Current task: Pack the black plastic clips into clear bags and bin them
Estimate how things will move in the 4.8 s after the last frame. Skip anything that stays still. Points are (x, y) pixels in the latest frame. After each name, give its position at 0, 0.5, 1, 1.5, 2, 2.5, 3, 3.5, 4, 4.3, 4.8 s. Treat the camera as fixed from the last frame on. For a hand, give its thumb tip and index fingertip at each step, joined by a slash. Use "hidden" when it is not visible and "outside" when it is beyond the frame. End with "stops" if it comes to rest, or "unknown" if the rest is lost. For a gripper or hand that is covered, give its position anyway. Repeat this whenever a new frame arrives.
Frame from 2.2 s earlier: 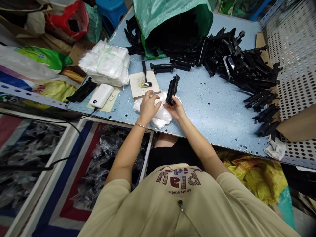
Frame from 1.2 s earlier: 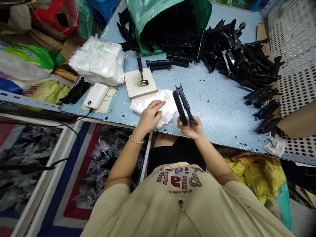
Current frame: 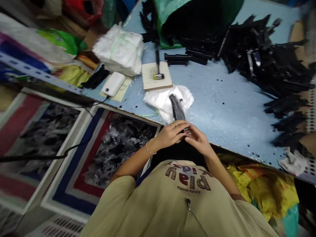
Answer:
black plastic clip: (178, 112) (127, 128) hidden hidden hidden hidden hidden hidden hidden hidden hidden
clear plastic bag: (177, 110) (127, 128) hidden hidden hidden hidden hidden hidden hidden hidden hidden
black plastic clip: (177, 59) (177, 59) (177, 59) (189, 67) (207, 81) (217, 118) (219, 134) (221, 136) (225, 129) (238, 125) (238, 132)
black plastic clip: hidden hidden hidden hidden (211, 106) (211, 106) (211, 106) (211, 106) (211, 106) (208, 97) (223, 127)
left hand: (181, 135)/(190, 124) (144, 130)/(143, 124) (183, 91)/(188, 80) (194, 74)/(199, 64) (199, 84)/(205, 80) (217, 124)/(215, 105) (219, 137)/(219, 118) (220, 140)/(220, 121) (227, 131)/(224, 112) (217, 110)/(212, 95) (221, 141)/(232, 119)
right hand: (184, 138)/(183, 126) (185, 129)/(184, 127) (201, 96)/(200, 95) (261, 46)/(266, 51) (233, 74)/(234, 72) (230, 113)/(221, 117) (228, 134)/(226, 135) (224, 135)/(226, 137) (215, 139)/(212, 147) (232, 134)/(232, 143) (232, 128)/(227, 130)

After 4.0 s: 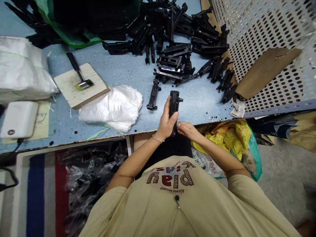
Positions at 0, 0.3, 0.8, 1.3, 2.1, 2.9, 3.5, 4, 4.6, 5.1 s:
black plastic clip: (173, 111) (189, 100) (180, 109) stops
black plastic clip: (154, 94) (155, 86) (173, 110) (167, 113) (170, 109) (168, 112) stops
black plastic clip: hidden hidden hidden (173, 71) (171, 63) (162, 94) (158, 103) (156, 109) (157, 107) (152, 101)
left hand: (178, 111)/(172, 95) (169, 95)/(159, 83) (176, 123)/(176, 99) (171, 118)/(168, 98) (167, 107)/(165, 98) (166, 99)/(167, 90) (163, 106)/(156, 86) (160, 106)/(158, 92) (162, 105)/(159, 91) (154, 98)/(152, 87)
right hand: (176, 123)/(179, 131) (192, 110)/(195, 117) (180, 107)/(182, 110) (176, 111)/(181, 108) (171, 62)/(174, 58) (171, 85)/(170, 86) (169, 87)/(171, 99) (165, 96)/(171, 102) (163, 98)/(172, 101) (160, 125)/(167, 123)

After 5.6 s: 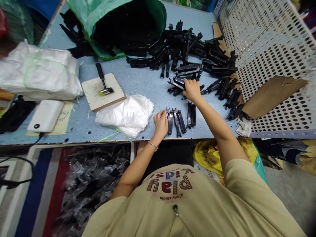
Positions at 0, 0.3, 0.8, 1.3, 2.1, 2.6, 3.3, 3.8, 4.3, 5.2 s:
black plastic clip: (169, 122) (176, 122) stops
black plastic clip: (179, 84) (163, 104) (163, 111) (156, 115) (163, 118) (168, 119) stops
black plastic clip: hidden (179, 88) (179, 88) (179, 88) (169, 122) (160, 118) (166, 121) (159, 106) (139, 88) (137, 120)
left hand: (169, 118)/(166, 110) (165, 105)/(158, 91) (165, 112)/(161, 97) (157, 111)/(157, 106) (171, 117)/(170, 109) (162, 114)/(160, 107) (166, 119)/(159, 109) (136, 112)/(134, 114) (128, 110)/(123, 112) (129, 128)/(134, 115)
right hand: (183, 90)/(185, 79) (173, 111)/(171, 105) (173, 117)/(173, 121) (173, 100)/(170, 102) (177, 113)/(175, 109) (164, 134)/(169, 136) (172, 137)/(173, 124) (160, 121)/(160, 120) (136, 93)/(136, 99) (147, 120)/(142, 128)

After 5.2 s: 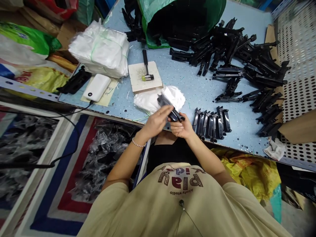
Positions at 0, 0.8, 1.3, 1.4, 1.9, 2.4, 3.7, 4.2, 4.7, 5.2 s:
black plastic clip: (208, 124) (208, 124) (208, 124) (208, 124) (208, 124) (208, 124) (208, 124) (208, 124) (199, 121) (193, 101)
black plastic clip: (198, 121) (198, 121) (194, 114) (193, 113) (189, 91) (180, 85) (175, 116) (138, 139) hidden hidden
black plastic clip: (170, 110) (123, 151) hidden hidden hidden hidden hidden hidden hidden hidden
clear plastic bag: (165, 105) (128, 145) hidden hidden hidden hidden hidden hidden hidden hidden
clear plastic bag: hidden hidden hidden hidden hidden (166, 103) (165, 110) (135, 138) hidden hidden
left hand: (162, 116)/(172, 105) (125, 151)/(129, 145) (141, 131)/(140, 133) (154, 118)/(156, 117) (164, 100)/(162, 103) (164, 103)/(165, 104) (159, 118)/(171, 105) (149, 147)/(153, 138) unknown
right hand: (176, 112)/(172, 118) (181, 130)/(183, 118) (194, 125)/(199, 114) (196, 124)/(199, 116) (192, 99)/(188, 100) (183, 90)/(181, 91) (180, 115)/(170, 121) (194, 131)/(193, 122) (199, 131)/(204, 122) (196, 111)/(188, 110)

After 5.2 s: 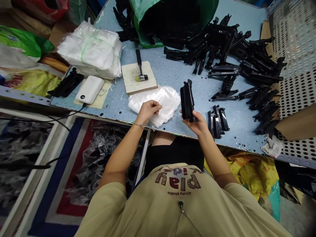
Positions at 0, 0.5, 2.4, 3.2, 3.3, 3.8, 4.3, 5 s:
black plastic clip: (214, 124) (214, 124) (206, 122) (173, 86) (171, 87) (176, 91) (181, 93) (171, 108)
black plastic clip: (187, 101) (172, 90) hidden hidden hidden hidden hidden hidden
clear plastic bag: hidden hidden hidden (161, 108) (161, 108) (163, 110) (158, 105) (171, 105)
left hand: (161, 107)/(158, 108) (148, 108)/(153, 109) (146, 129)/(145, 131) (165, 108)/(159, 109) (164, 108)/(158, 109) (163, 110)/(161, 111) (150, 109)/(157, 105) (171, 129)/(182, 117)
right hand: (191, 111)/(184, 110) (172, 97)/(170, 98) (205, 132)/(209, 126) (177, 95)/(175, 98) (175, 94)/(174, 98) (180, 96)/(179, 100) (183, 100)/(181, 104) (169, 121)/(169, 118)

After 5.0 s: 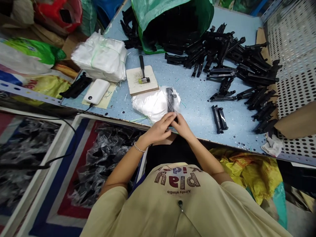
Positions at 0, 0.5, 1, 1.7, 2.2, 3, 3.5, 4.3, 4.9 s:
black plastic clip: (219, 118) (219, 117) (211, 111) (177, 85) (176, 109) (127, 149) (107, 139) hidden hidden
clear plastic bag: hidden hidden hidden (161, 107) (158, 105) (132, 148) (109, 139) hidden hidden
black plastic clip: hidden hidden hidden hidden hidden hidden hidden (208, 99) (194, 114)
right hand: (169, 119)/(169, 116) (214, 125)/(224, 117) (209, 121)/(209, 121) (180, 95)/(175, 99) (181, 118)/(176, 119) (177, 134)/(174, 130) (181, 134)/(180, 131) (203, 101)/(207, 93) (209, 100)/(202, 113)

